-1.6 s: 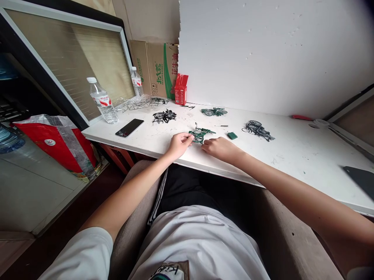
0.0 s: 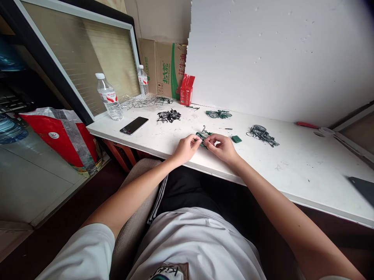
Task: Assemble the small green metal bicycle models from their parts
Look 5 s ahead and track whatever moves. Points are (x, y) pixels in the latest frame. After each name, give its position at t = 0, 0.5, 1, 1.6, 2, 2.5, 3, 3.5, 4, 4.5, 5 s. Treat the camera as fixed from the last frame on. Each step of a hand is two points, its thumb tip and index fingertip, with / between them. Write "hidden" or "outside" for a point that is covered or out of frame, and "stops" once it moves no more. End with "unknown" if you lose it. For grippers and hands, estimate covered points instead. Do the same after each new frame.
green metal bicycle model: (204, 138) (205, 138) (206, 138) (208, 140) stops
right hand: (205, 142)/(205, 143) (207, 144)/(206, 144) (208, 145)/(206, 143) (206, 149)/(212, 147) (207, 151)/(211, 147) (207, 153)/(210, 148) (207, 152)/(209, 149) (206, 152)/(208, 152) (216, 136)/(217, 143) (234, 131)/(231, 130) (228, 130)/(229, 131)

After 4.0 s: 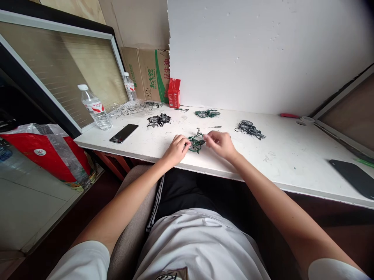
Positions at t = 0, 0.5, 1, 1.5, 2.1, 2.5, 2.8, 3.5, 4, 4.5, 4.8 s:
small thin screwdriver: (216, 127) (216, 127) (215, 128) (216, 121) (207, 151) (203, 151) (206, 138) (205, 136) (203, 138) (201, 140) (201, 141)
right hand: (203, 136)/(206, 142) (223, 128)/(220, 128) (218, 128)/(218, 129) (216, 122)/(214, 123) (205, 153)/(205, 154) (205, 152)/(206, 155) (206, 151)/(211, 146) (197, 145)/(207, 143) (197, 145)/(206, 143) stops

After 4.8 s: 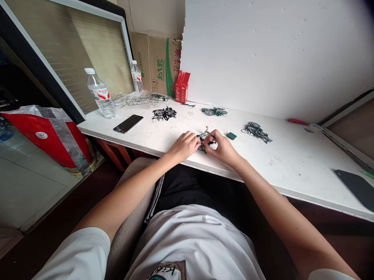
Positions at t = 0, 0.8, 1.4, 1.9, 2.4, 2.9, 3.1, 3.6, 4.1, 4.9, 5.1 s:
small thin screwdriver: (212, 138) (211, 136) (213, 131) (218, 132) (211, 135) stops
right hand: (206, 145)/(211, 142) (204, 144)/(214, 143) (215, 133)/(214, 126) (219, 130)/(211, 135) (212, 135)/(211, 137) stops

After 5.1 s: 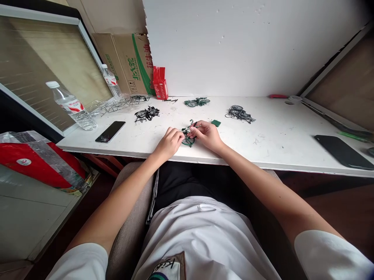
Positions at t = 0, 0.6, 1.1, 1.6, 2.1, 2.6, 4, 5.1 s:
left hand: (184, 138)/(184, 140) (184, 137)/(184, 140) (184, 137)/(184, 140) (184, 137)/(184, 140) (183, 137)/(184, 140) (184, 138)/(185, 139) (192, 145)/(184, 133) (191, 145)/(182, 127)
right hand: (191, 129)/(193, 130) (190, 129)/(192, 130) (190, 129)/(191, 130) (190, 130)/(190, 131) (189, 131)/(190, 135) (188, 132)/(187, 123) (189, 131)/(187, 124) (189, 132)/(194, 131)

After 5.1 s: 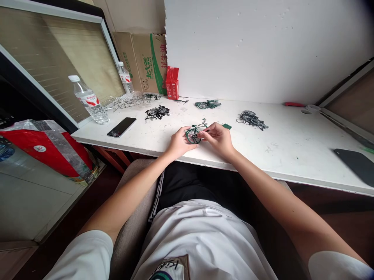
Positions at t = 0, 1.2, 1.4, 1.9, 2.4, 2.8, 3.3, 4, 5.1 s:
green metal bicycle model: (197, 134) (198, 130) (197, 130) (195, 129) (193, 127) (192, 127) stops
small thin screwdriver: (204, 131) (205, 130) (204, 130) (205, 133) (201, 134) (199, 135) stops
left hand: (200, 147)/(192, 128) (200, 140)/(195, 132) (200, 139)/(194, 133) (199, 137)/(192, 133) (198, 137)/(189, 133) (197, 137)/(188, 133) (196, 139)/(189, 134) (193, 138)/(187, 134) (192, 139)/(186, 135)
right hand: (201, 134)/(205, 134) (203, 132)/(212, 132) (201, 133)/(210, 134) (201, 132)/(201, 131) (203, 133)/(200, 133) (199, 136)/(202, 138) (200, 134)/(206, 143) (201, 134)/(204, 147) (200, 137)/(202, 146)

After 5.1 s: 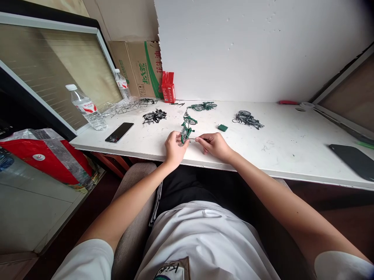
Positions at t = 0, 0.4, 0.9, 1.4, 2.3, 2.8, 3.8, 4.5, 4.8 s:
green metal bicycle model: (187, 128) (187, 128) (188, 128) (188, 128) (189, 128) (190, 129) (189, 129) (191, 122) (204, 125)
small thin screwdriver: (193, 138) (194, 139) (194, 139) (194, 139) (194, 139) (195, 140) (194, 140) (208, 127) hidden
left hand: (189, 141)/(182, 138) (189, 140)/(183, 138) (191, 140)/(182, 136) (192, 140)/(182, 137) (191, 140)/(183, 137) (191, 141)/(182, 138) (190, 141)/(182, 139) (189, 135)/(181, 130) (198, 137)/(191, 129)
right hand: (196, 139)/(198, 148) (195, 134)/(198, 147) (196, 141)/(198, 144) (195, 139)/(197, 148) (195, 141)/(199, 145) (196, 144)/(201, 147) (194, 136)/(196, 150) (207, 123)/(208, 136) (201, 128)/(211, 130)

